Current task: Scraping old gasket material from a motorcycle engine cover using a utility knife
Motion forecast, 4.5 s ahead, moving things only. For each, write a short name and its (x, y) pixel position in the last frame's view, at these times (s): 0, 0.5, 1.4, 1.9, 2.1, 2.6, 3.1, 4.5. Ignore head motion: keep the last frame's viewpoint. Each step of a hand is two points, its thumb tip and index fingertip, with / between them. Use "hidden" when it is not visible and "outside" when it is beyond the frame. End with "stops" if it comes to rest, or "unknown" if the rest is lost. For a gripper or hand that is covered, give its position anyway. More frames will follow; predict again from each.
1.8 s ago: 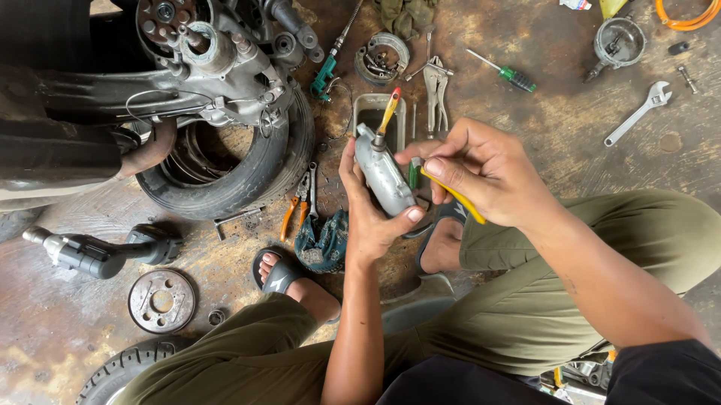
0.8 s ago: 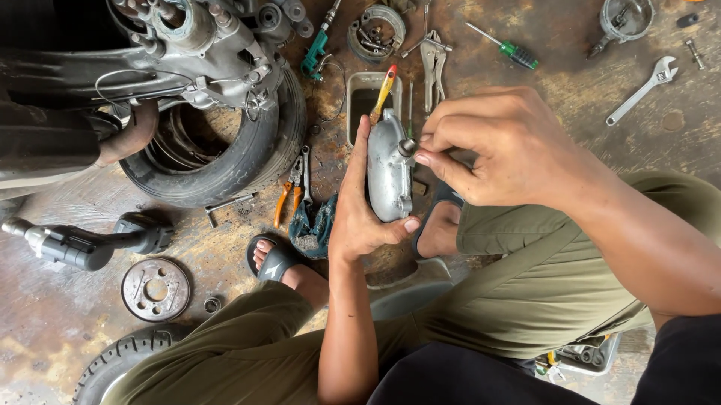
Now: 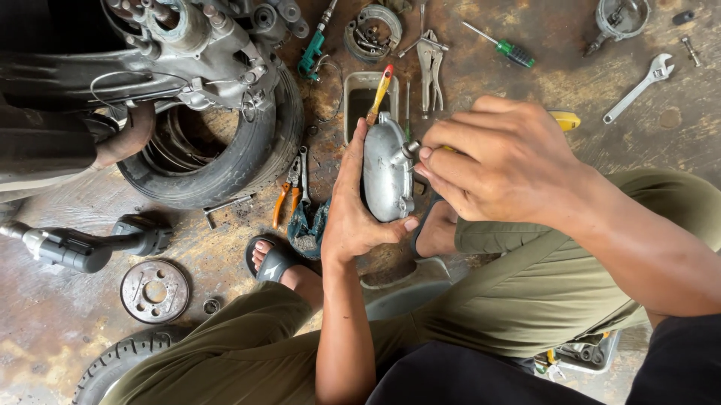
silver metal engine cover: (388, 170) (388, 169) (384, 171) (384, 169) (380, 168) (270, 158) (289, 172) (332, 188)
yellow utility knife: hidden hidden hidden (492, 138) (428, 188) (402, 207) (370, 210) hidden
blue patterned rag: (308, 231) (308, 231) (308, 231) (308, 231) (308, 231) (308, 231) (311, 260) (371, 246)
left hand: (414, 225)/(366, 125) (414, 225)/(365, 125) (414, 227)/(361, 126) (412, 224)/(357, 125) (407, 223)/(354, 122) (335, 180)/(221, 132) (348, 200)/(244, 151) (369, 234)/(301, 148)
right hand: (425, 153)/(443, 163) (428, 163)/(441, 173) (425, 162)/(430, 167) (420, 165)/(437, 173) (439, 125)/(466, 141) (374, 182)/(376, 180) (335, 197)/(339, 188) (351, 188)/(356, 198)

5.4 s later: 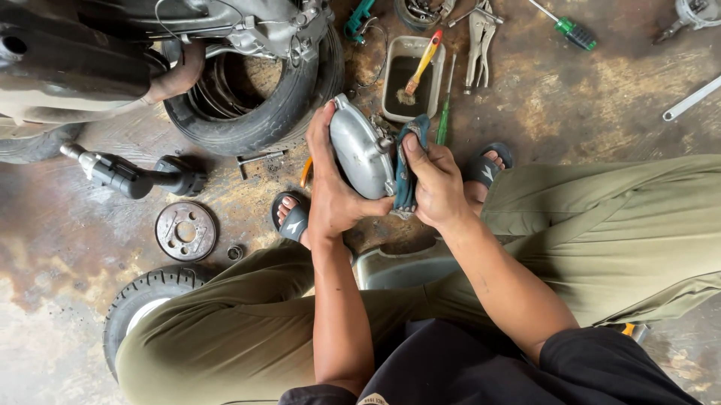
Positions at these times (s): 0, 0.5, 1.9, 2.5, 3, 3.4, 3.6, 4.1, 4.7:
silver metal engine cover: (362, 152) (361, 149) (338, 149) (340, 150) (344, 149) (350, 151) stops
blue patterned rag: (408, 163) (391, 170) (381, 174) (322, 200) (371, 178) (374, 184) (382, 185) (402, 181) (402, 179)
left hand: (404, 201)/(332, 106) (408, 193)/(328, 107) (399, 187)/(291, 117) (401, 179)/(298, 120) (402, 180)/(304, 116) (405, 181)/(307, 116) stops
right hand: (407, 126)/(401, 159) (393, 155)/(395, 168) (414, 152)/(377, 127) (392, 164)/(388, 146) (384, 162)/(380, 152) (394, 167)/(392, 152) stops

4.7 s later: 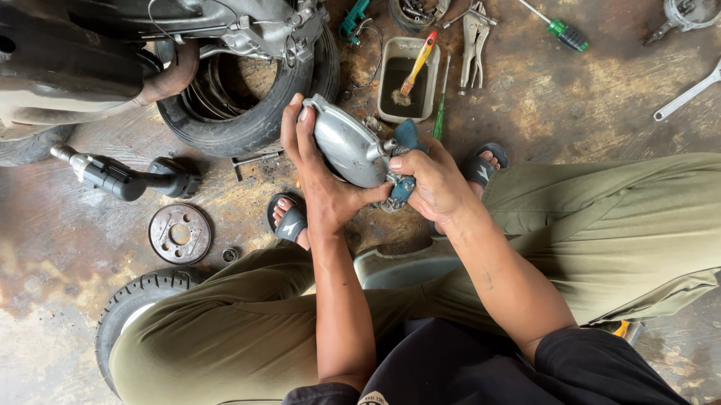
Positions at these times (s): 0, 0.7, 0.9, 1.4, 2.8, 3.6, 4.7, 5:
silver metal engine cover: (348, 144) (340, 138) (344, 138) (359, 137) (355, 137) (345, 135) (333, 126) (335, 126)
blue patterned rag: (404, 155) (403, 157) (404, 165) (412, 166) (414, 158) (401, 151) (379, 136) (392, 144)
left hand: (404, 177)/(310, 108) (402, 179)/(298, 101) (402, 179)/(301, 101) (410, 179)/(321, 99) (402, 179)/(317, 96) (401, 173)/(306, 97) (382, 157)/(284, 98) (390, 157)/(282, 99)
right hand: (395, 161)/(390, 149) (391, 160)/(393, 129) (391, 168)/(391, 143) (395, 158)/(404, 151) (405, 149)/(399, 147) (396, 151)/(401, 131) (393, 167)/(366, 151) (393, 164)/(385, 127)

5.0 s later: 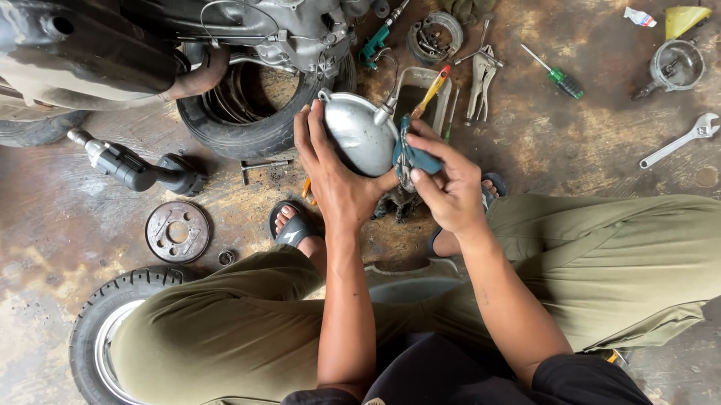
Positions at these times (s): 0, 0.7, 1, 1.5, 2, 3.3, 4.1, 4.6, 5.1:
silver metal engine cover: (360, 134) (358, 137) (359, 141) (360, 139) (361, 136) (357, 141) (348, 141) (362, 149) (358, 140)
blue patterned rag: (412, 156) (401, 148) (407, 157) (407, 155) (410, 167) (395, 109) (367, 166) (369, 151) (377, 156)
left hand: (408, 169)/(316, 103) (403, 163)/(316, 109) (405, 164)/(324, 114) (409, 162)/(328, 117) (414, 163)/(320, 109) (300, 156)/(344, 123) (292, 147)/(339, 117) (308, 144)/(361, 134) (315, 135)/(363, 121)
right hand: (411, 175)/(408, 140) (395, 159)/(397, 157) (392, 154)/(397, 135) (391, 139)/(390, 168) (403, 156)/(414, 151) (398, 118)/(401, 130) (378, 182)/(365, 174) (381, 150)/(371, 150) (392, 154)/(381, 153)

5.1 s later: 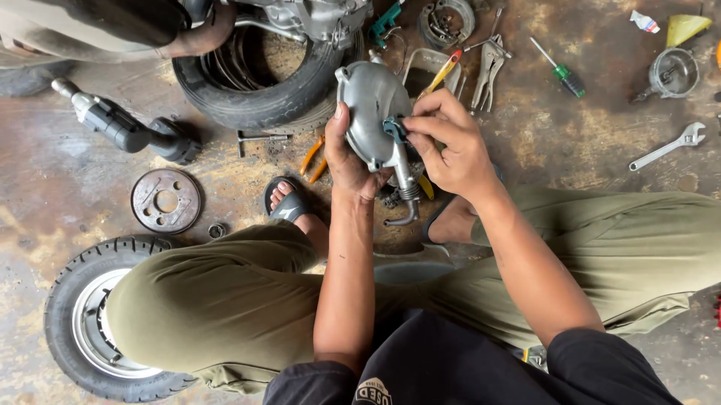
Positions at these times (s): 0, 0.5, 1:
silver metal engine cover: (373, 113) (366, 114) (357, 111)
blue patterned rag: (394, 128) (395, 159) (413, 145)
left hand: (330, 102)/(378, 93) (358, 90)/(344, 75) (316, 105)/(361, 90)
right hand: (410, 127)/(398, 125) (410, 153)/(391, 165) (424, 137)/(417, 140)

